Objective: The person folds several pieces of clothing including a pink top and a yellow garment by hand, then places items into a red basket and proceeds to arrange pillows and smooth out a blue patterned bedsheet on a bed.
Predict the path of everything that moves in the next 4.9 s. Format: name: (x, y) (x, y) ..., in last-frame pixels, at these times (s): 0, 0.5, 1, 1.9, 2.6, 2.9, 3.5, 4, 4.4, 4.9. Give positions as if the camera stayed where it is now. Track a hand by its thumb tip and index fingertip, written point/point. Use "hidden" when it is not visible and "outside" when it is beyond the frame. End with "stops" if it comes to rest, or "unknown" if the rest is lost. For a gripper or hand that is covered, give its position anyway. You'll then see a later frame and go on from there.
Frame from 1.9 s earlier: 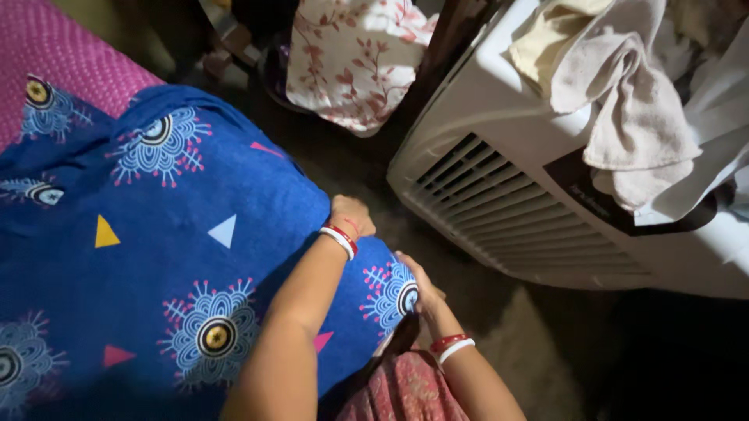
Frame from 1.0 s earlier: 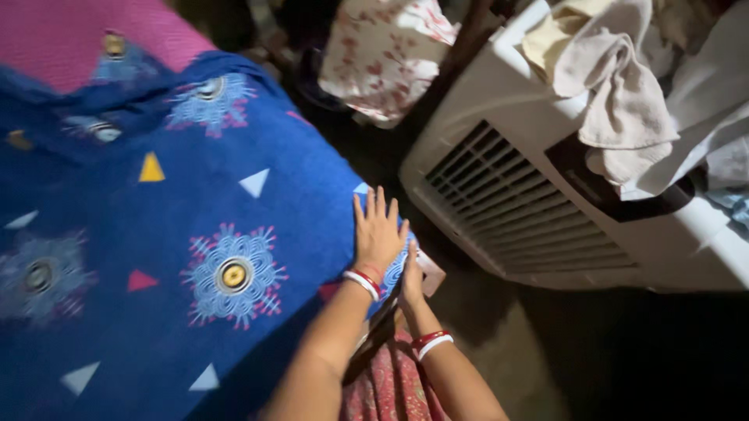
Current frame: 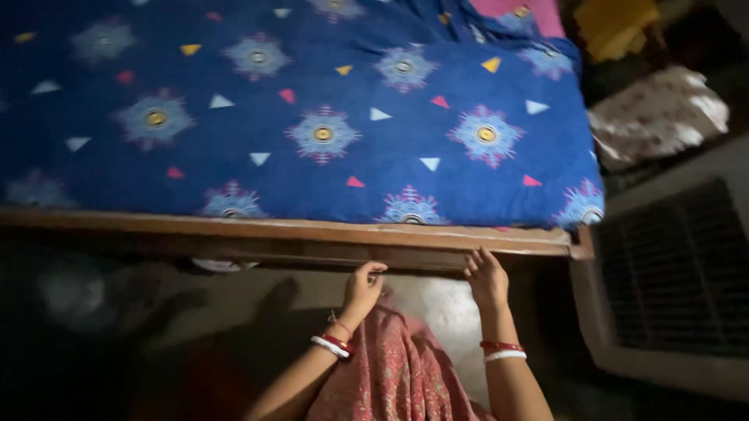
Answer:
blue patterned bedsheet: (293, 117) (293, 117) (293, 117) (293, 117) (293, 117) (293, 117) (293, 117) (368, 108) (369, 103) (352, 105)
left hand: (380, 277)/(383, 268) (317, 265)/(318, 254) (271, 213)/(276, 205) (499, 238)/(505, 235) (530, 187)/(531, 177) (549, 145)/(549, 135) (543, 75)/(540, 72) (525, 39)/(513, 43) outside (504, 28)/(491, 21)
right hand: (487, 252)/(478, 246) (438, 240)/(433, 239) (424, 220)/(421, 212) (614, 325)/(612, 313) (679, 222)/(674, 214) (647, 177)/(638, 171) (598, 90)/(589, 88) (583, 80)/(579, 79) (515, 24)/outside outside

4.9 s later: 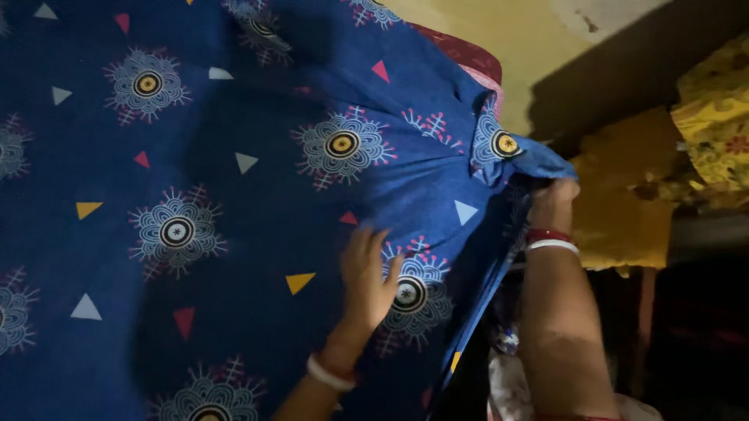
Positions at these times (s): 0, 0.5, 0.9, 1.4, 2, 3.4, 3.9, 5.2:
blue patterned bedsheet: (246, 199) (254, 212) (209, 227) (157, 260) (128, 342) (107, 320) stops
left hand: (401, 256)/(386, 230) (423, 304)/(400, 268) (456, 420)/(462, 376) outside outside outside outside outside
right hand: (541, 166)/(579, 150) (414, 252)/(428, 218) (439, 230)/(489, 203) outside outside outside outside outside

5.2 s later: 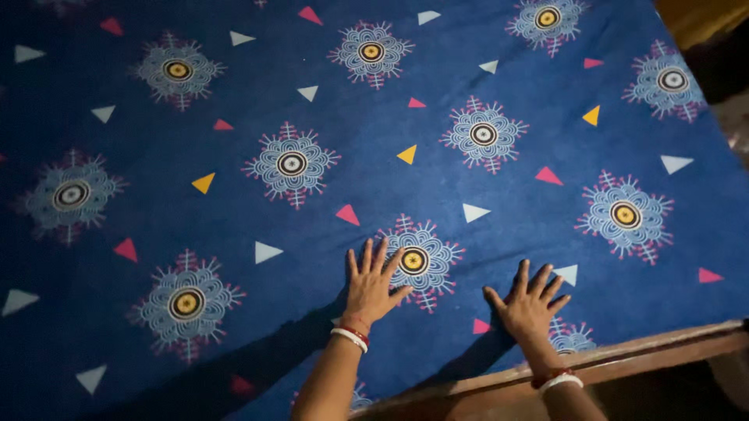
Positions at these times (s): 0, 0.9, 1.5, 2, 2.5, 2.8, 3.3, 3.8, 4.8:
blue patterned bedsheet: (351, 175) (351, 175) (352, 100) (390, 73) (401, 56) (398, 47) (405, 54) (440, 70) (464, 77)
left hand: (411, 288)/(400, 246) (368, 299)/(356, 254) (347, 265)/(346, 244) (381, 107)/(373, 88) (361, 77)/(349, 55) (358, 78)/(344, 59) (351, 84)/(337, 64) (345, 90)/(330, 67) (438, 79)/(448, 71)
right hand: (487, 289)/(529, 259) (473, 283)/(484, 255) (400, 73)/(412, 44) (414, 137)/(420, 112) (381, 109)/(379, 81) (436, 63)/(460, 51) (434, 66)/(457, 52) (427, 79)/(452, 68) (497, 103)/(505, 115)

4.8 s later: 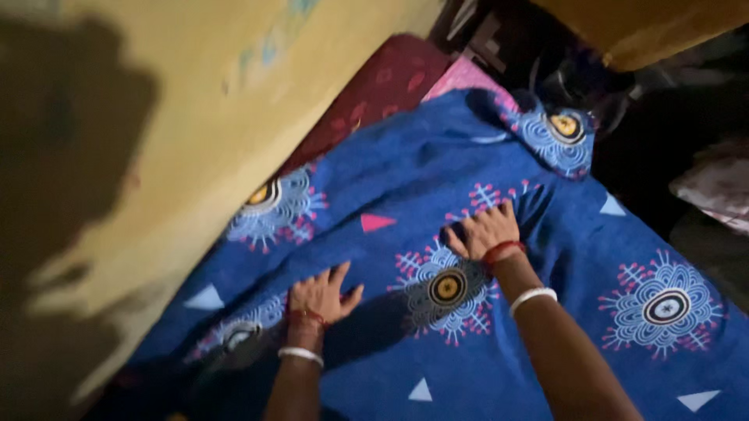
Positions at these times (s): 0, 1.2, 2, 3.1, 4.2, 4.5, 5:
blue patterned bedsheet: (421, 304) (446, 278) (422, 297) (412, 314) outside outside outside
left hand: (358, 288)/(345, 260) (365, 310)/(347, 290) (363, 290)/(344, 261) (341, 179)/(323, 184) outside outside outside
right hand: (446, 234)/(462, 225) (450, 255)/(470, 252) (439, 218)/(456, 206) (394, 296)/(374, 275) (196, 297)/(195, 269) (210, 306)/(204, 294) (206, 347)/(229, 285)

